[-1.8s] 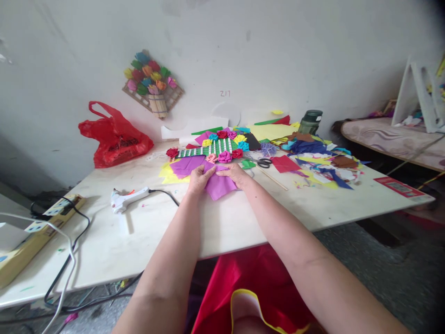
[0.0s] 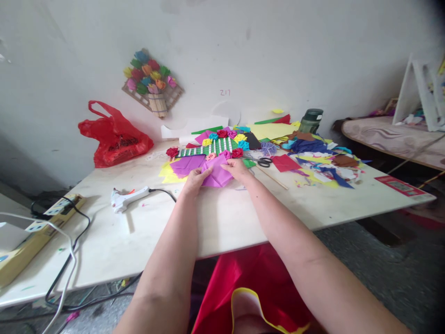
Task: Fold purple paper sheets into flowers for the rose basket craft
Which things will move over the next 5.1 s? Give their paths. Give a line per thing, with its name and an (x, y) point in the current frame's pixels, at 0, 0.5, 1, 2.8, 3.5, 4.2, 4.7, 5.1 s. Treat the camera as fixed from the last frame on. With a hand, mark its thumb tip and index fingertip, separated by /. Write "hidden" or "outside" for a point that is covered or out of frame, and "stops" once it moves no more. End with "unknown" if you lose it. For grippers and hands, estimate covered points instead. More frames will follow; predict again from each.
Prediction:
right hand: (221, 166)/(231, 169) (220, 166)/(230, 169) (220, 166)/(226, 170) (221, 173)/(212, 171) (217, 168)/(226, 174) (216, 170)/(222, 173) stops

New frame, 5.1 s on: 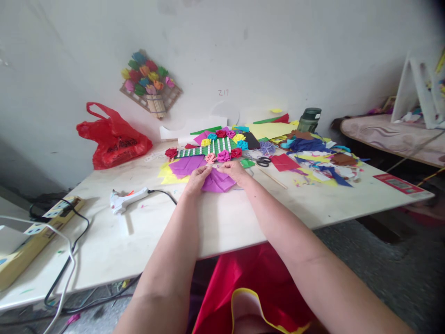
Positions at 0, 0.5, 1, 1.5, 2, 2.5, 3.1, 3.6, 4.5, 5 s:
folded purple paper sheet: (218, 181) (218, 181) (217, 180) (216, 177) (215, 176) (209, 169) (213, 168) (215, 171) stops
left hand: (213, 167)/(212, 173) (214, 168)/(211, 174) (214, 169)/(211, 173) (209, 167)/(207, 172) (207, 165)/(205, 172) (198, 162)/(198, 166) (205, 165)/(201, 165) (211, 169)/(205, 172) (214, 170)/(212, 172) (211, 168)/(205, 176)
right hand: (217, 168)/(221, 173) (217, 169)/(220, 173) (216, 168)/(221, 173) (218, 167)/(224, 172) (218, 165)/(221, 170) (221, 157)/(218, 167) (217, 168)/(219, 169) (219, 168)/(220, 169) (216, 169)/(220, 169) (216, 166)/(219, 169)

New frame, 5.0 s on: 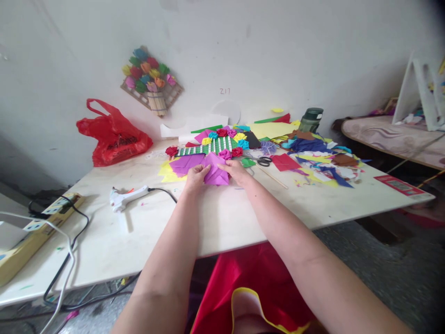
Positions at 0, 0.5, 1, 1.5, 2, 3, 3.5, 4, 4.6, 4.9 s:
left hand: (212, 166)/(205, 175) (209, 167)/(203, 173) (207, 168)/(205, 166) (206, 169)/(207, 165) (207, 167)/(208, 166) (209, 167)/(209, 165) (209, 167)/(207, 162) (209, 164)/(206, 170) stops

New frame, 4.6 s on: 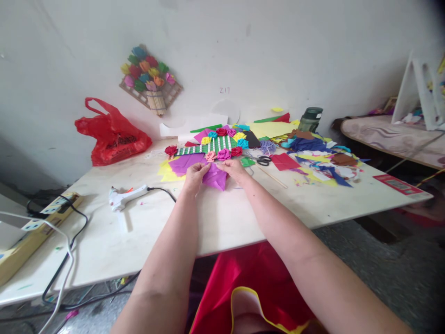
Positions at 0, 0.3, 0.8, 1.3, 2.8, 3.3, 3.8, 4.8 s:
folded purple paper sheet: (215, 177) (214, 177) (214, 178) (213, 178) (211, 175) (212, 173) stops
left hand: (211, 165)/(206, 172) (208, 163)/(206, 170) (208, 164)/(207, 168) (203, 159)/(204, 168) (209, 164)/(201, 173) (212, 168)/(210, 168) (207, 164)/(204, 165) (209, 168)/(205, 165)
right hand: (217, 165)/(219, 169) (217, 166)/(219, 170) (217, 168)/(219, 171) (216, 167)/(220, 170) (217, 172)/(212, 162) (217, 170)/(215, 167) (215, 167)/(212, 159) (217, 170)/(216, 162)

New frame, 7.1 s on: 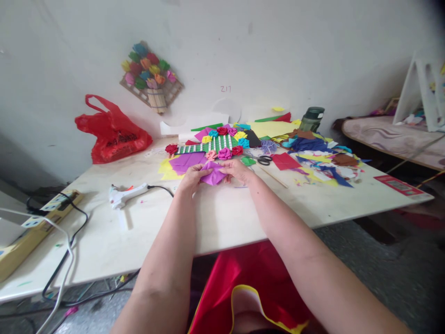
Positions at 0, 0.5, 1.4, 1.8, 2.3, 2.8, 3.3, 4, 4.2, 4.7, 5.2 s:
left hand: (214, 171)/(210, 171) (213, 169)/(211, 169) (204, 169)/(210, 164) (204, 168)/(209, 165) (207, 169)/(209, 163) (205, 163)/(206, 158) (211, 165)/(210, 166) (213, 170)/(209, 168) (213, 169)/(209, 169) (210, 166)/(205, 168) (210, 165)/(208, 164)
right hand: (218, 171)/(215, 170) (216, 171)/(215, 170) (218, 168)/(213, 162) (220, 168)/(213, 165) (216, 168)/(214, 166) (215, 167)/(215, 167) (217, 166)/(217, 167) (218, 160)/(219, 167) (216, 165)/(222, 170) (221, 165)/(216, 164) (218, 168)/(212, 163)

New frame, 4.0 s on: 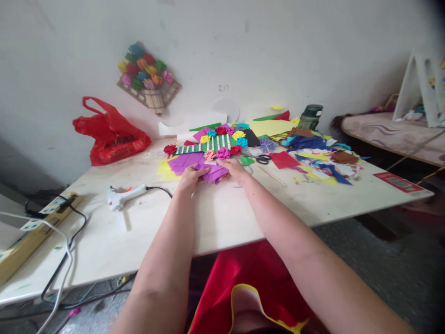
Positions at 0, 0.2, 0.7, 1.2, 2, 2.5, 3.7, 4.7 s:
left hand: (211, 170)/(207, 168) (211, 169)/(207, 169) (208, 166)/(203, 168) (208, 165)/(206, 165) (208, 165)/(206, 167) (210, 165)/(206, 169) (207, 162)/(207, 164) (211, 166)/(210, 171)

